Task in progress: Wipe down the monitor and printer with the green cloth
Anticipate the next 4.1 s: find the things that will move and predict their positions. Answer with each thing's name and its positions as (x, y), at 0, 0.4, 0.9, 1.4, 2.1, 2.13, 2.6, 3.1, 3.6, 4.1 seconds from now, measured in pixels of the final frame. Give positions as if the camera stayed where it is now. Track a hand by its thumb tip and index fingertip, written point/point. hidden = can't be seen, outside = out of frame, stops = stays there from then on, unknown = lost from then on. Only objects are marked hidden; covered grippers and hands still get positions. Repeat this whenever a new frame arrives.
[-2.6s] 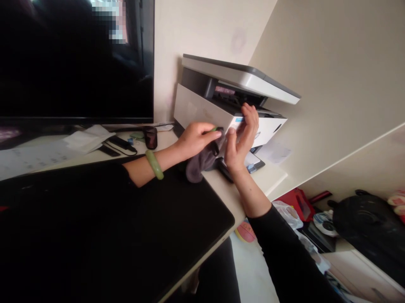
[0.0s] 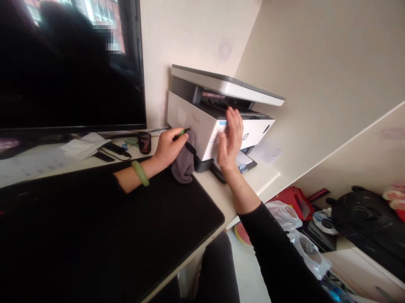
green and grey cloth: (183, 164) (188, 165) (189, 168) (189, 162) (193, 168) (194, 169) (193, 167) (193, 166) (190, 160) (191, 164)
left hand: (189, 138)/(190, 141) (193, 144)/(195, 138) (194, 141)/(197, 136) (192, 139)/(192, 137) (194, 137)/(195, 137) (194, 138)/(196, 137) (193, 139)/(196, 136) stops
right hand: (220, 135)/(225, 111) (206, 140)/(214, 114) (212, 127)/(211, 116) stops

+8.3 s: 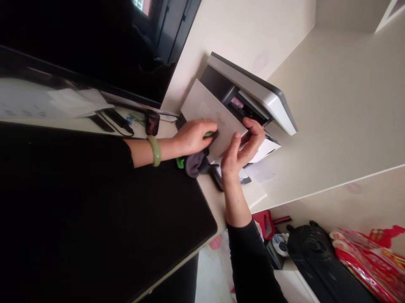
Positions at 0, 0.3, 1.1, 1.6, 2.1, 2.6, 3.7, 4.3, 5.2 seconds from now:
green and grey cloth: (195, 161) (193, 152) (191, 148) (193, 154) (191, 154) (191, 150) (192, 156) stops
left hand: (209, 133)/(211, 136) (203, 129)/(207, 127) (203, 118)/(203, 128) (203, 134)/(206, 133) (204, 134)/(206, 134) (201, 129)/(204, 129) (207, 135)/(207, 134) (201, 140)/(209, 134) (205, 135)/(206, 133)

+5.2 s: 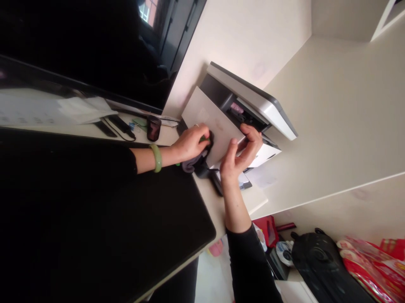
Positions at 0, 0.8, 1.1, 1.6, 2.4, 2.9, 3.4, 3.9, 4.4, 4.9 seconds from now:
left hand: (205, 139)/(205, 138) (203, 139)/(203, 137) (202, 138)/(202, 136) (204, 140)/(204, 137) (203, 140)/(205, 137) (204, 141)/(206, 140) (200, 133)/(200, 130) (203, 137)/(204, 136) (203, 138)/(206, 139) (199, 134)/(200, 133)

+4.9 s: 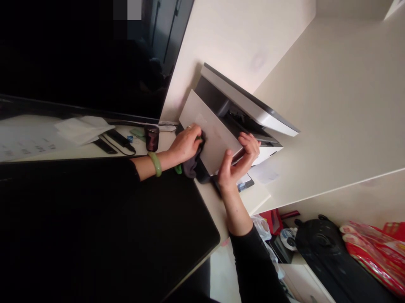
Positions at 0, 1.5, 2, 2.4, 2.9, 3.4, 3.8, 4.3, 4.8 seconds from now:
green and grey cloth: (190, 163) (197, 171) (192, 165) (192, 165) (194, 171) (191, 163) (194, 169) (193, 166) (191, 167)
left hand: (198, 141)/(199, 141) (210, 144)/(210, 146) (203, 139)/(202, 137) (203, 141)/(203, 139) (204, 140)/(206, 141) (201, 138)/(203, 137) (203, 138)/(205, 138) (202, 139)/(204, 138) (200, 142)/(203, 142)

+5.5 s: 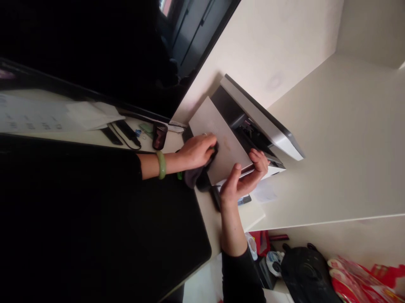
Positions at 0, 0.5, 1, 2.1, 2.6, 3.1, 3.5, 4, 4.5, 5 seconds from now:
green and grey cloth: (194, 173) (195, 177) (195, 176) (193, 168) (194, 175) (193, 170) (193, 174) (190, 163) (185, 151) (179, 135)
left hand: (209, 148)/(211, 149) (210, 151)/(213, 152) (209, 151)/(214, 151) (207, 146)/(210, 146) (210, 149)/(213, 150) (208, 148)/(211, 148) (208, 149)/(212, 149) (203, 141)/(207, 140) unknown

